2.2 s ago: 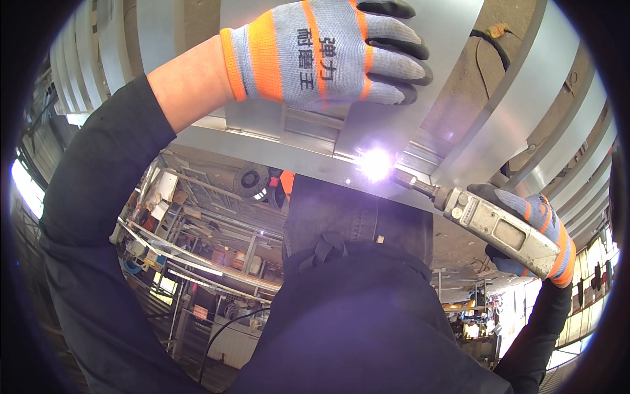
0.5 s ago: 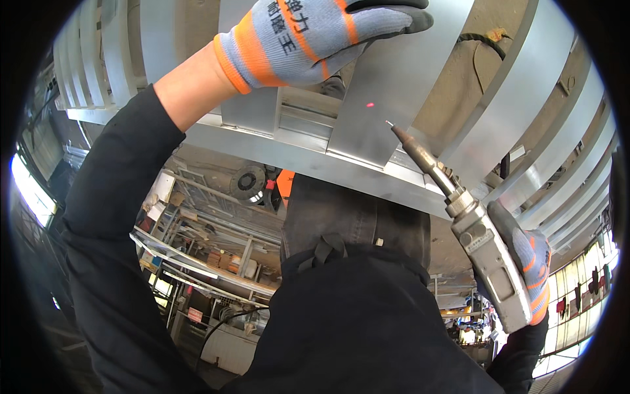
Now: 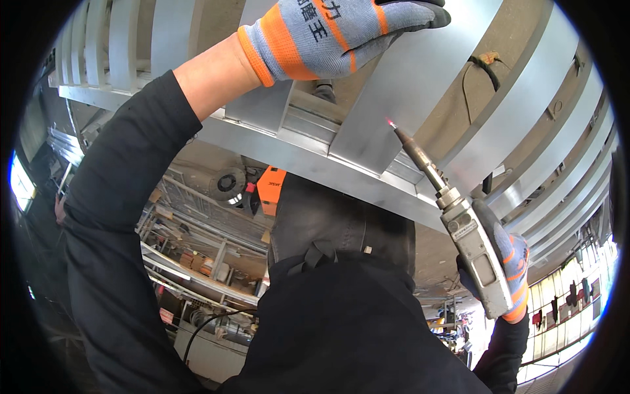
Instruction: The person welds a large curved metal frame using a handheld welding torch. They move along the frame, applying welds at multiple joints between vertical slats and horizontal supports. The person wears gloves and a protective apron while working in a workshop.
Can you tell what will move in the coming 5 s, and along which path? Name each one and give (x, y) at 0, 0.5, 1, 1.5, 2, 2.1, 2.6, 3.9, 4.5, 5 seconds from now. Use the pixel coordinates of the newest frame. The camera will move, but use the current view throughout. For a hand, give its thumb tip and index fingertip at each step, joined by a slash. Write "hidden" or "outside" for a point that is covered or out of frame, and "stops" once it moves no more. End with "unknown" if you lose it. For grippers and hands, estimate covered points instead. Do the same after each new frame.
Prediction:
handheld laser welding torch: (470, 239) (459, 242) (441, 230) (417, 286) (391, 352) (389, 355) (403, 354) (395, 294) outside outside
left hand: (387, 33)/(445, 17) (392, 24)/(439, 4) outside (396, 168)/(402, 144) (474, 301)/(491, 259) (480, 311)/(494, 271) (508, 309)/(511, 237) (487, 209)/(480, 200) (394, 330)/(443, 317) outside
right hand: (459, 265)/(465, 211) (453, 260)/(465, 210) (426, 249)/(454, 204) (401, 288)/(445, 268) (362, 334)/(421, 332) (359, 335)/(420, 336) (365, 337)/(435, 343) (375, 294)/(438, 289) outside outside

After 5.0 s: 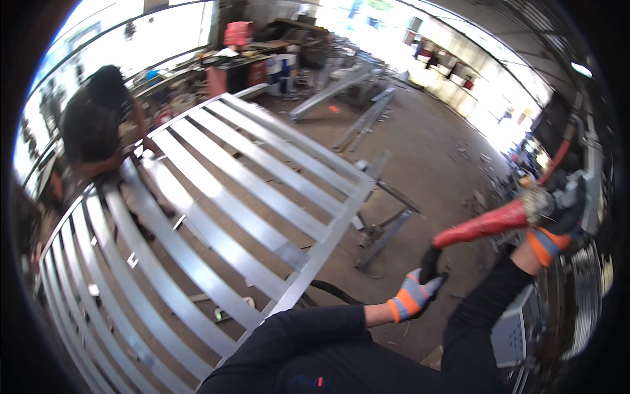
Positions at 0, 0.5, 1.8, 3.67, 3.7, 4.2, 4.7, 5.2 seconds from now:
handheld laser welding torch: (589, 172) (474, 139) (309, 241) (335, 220) (335, 220) (335, 220) (338, 218) (331, 223)
left hand: (446, 277)/(439, 282) (265, 280)/(255, 265) (273, 296)/(280, 272) (276, 285)/(278, 277) (275, 285)/(277, 277) (272, 286)/(277, 280) (270, 288)/(276, 284) (272, 294)/(276, 282)
right hand: (578, 182)/(571, 171) (456, 135)/(455, 124) (321, 240)/(298, 246) (341, 226)/(337, 243) (341, 226)/(337, 243) (341, 228)/(339, 244) (345, 232)/(341, 243) (338, 236)/(333, 241)

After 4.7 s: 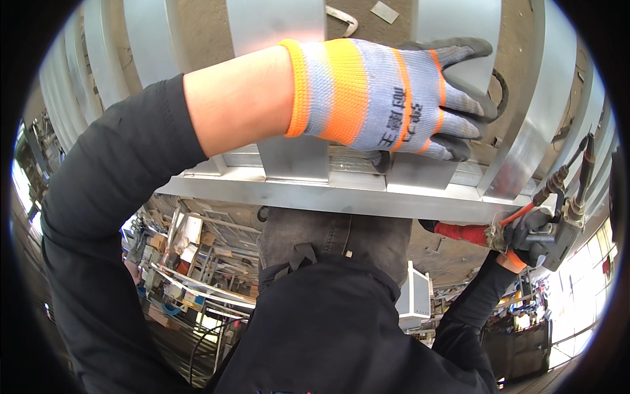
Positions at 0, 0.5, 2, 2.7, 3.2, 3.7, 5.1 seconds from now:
handheld laser welding torch: (567, 229) (564, 216) (556, 280) (515, 221) (520, 219) stops
left hand: (417, 133)/(435, 138) (404, 140)/(440, 134) (367, 120)/(402, 110) (415, 133)/(442, 120) (415, 127)/(449, 121) (406, 129)/(437, 120) (431, 131)/(476, 102)
right hand: (545, 240)/(528, 222) (543, 231)/(533, 209) (549, 294)/(553, 246) (527, 261)/(512, 197) (528, 264)/(508, 198) (531, 242)/(508, 197) (524, 253)/(501, 191)

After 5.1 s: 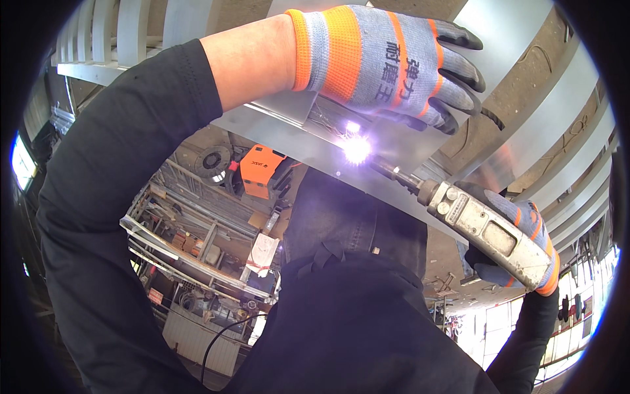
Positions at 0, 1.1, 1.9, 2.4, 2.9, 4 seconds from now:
handheld laser welding torch: (478, 227) (479, 226) (479, 230) (478, 230) (481, 230) (485, 238)
left hand: (429, 116)/(475, 112) (418, 10)/(458, 48) (408, 38)/(460, 33) (426, 33)/(476, 36) (413, 13)/(462, 25) outside/(457, 37)
right hand: (473, 260)/(466, 198) (477, 252)/(471, 204) (477, 248)/(469, 197) (476, 252)/(469, 200) (478, 258)/(473, 205) (482, 257)/(475, 210)

